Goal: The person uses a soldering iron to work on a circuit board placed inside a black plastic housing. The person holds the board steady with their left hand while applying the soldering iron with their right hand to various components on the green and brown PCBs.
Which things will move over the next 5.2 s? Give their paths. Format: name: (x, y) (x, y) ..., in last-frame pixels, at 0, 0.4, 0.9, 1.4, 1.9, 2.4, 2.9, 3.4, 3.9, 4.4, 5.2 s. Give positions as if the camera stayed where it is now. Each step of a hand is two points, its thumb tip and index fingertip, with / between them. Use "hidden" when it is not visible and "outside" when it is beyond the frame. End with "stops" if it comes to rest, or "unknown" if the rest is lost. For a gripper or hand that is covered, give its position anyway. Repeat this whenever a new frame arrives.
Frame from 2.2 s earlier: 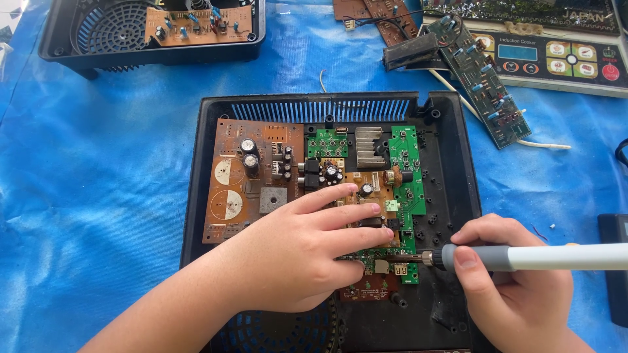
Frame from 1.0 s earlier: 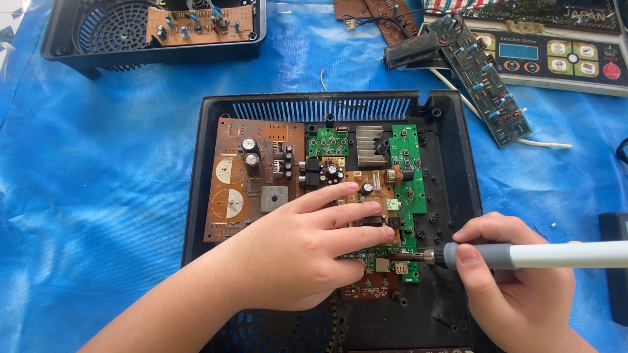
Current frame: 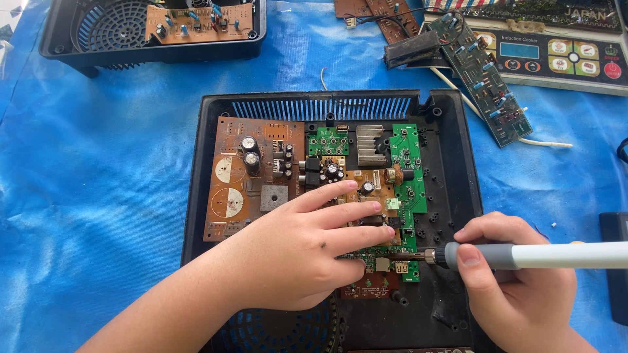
right hand: (466, 243)/(462, 239) (465, 244)/(461, 238) (467, 245)/(462, 239) (466, 245)/(461, 239) (466, 246)/(461, 239) (463, 244)/(462, 244) (472, 244)/(472, 246) (464, 246)/(463, 246) (471, 247)/(468, 244) stops

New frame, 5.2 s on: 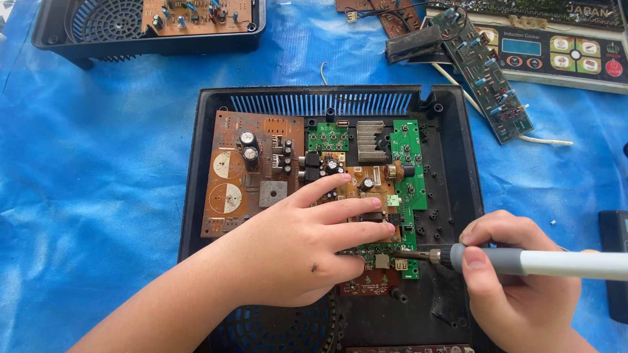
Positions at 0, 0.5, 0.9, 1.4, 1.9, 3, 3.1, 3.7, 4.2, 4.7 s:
white and gray soldering iron: (514, 262) (505, 260) (509, 259) (502, 256) (506, 253) (509, 255) (509, 253) (514, 252) (509, 249) (506, 250)

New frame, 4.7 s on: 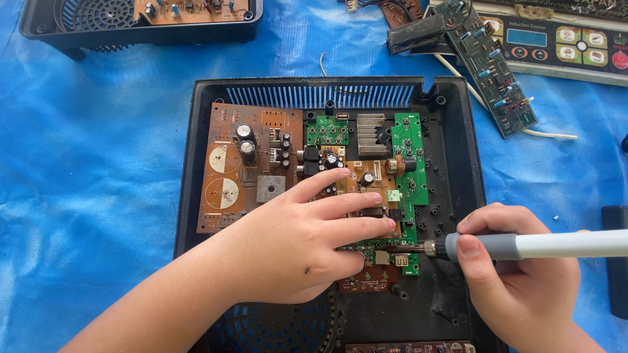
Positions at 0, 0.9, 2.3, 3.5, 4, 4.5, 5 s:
white and gray soldering iron: (509, 246) (519, 250) (525, 255) (538, 250) (544, 248) stops
right hand: (467, 234)/(467, 231) (473, 233)/(472, 236) (478, 237)/(480, 240) (496, 237)/(499, 239) (500, 231)/(504, 235) stops

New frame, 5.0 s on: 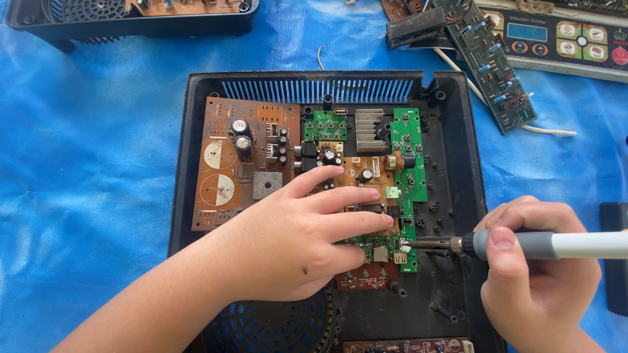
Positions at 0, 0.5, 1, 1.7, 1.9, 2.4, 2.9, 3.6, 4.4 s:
right hand: (499, 227)/(505, 232) (500, 227)/(505, 231) (499, 226)/(507, 231) (491, 228)/(496, 233) (492, 227)/(497, 231) (491, 228)/(496, 233) (488, 230)/(493, 236) (492, 226)/(497, 233) (494, 227)/(498, 233)

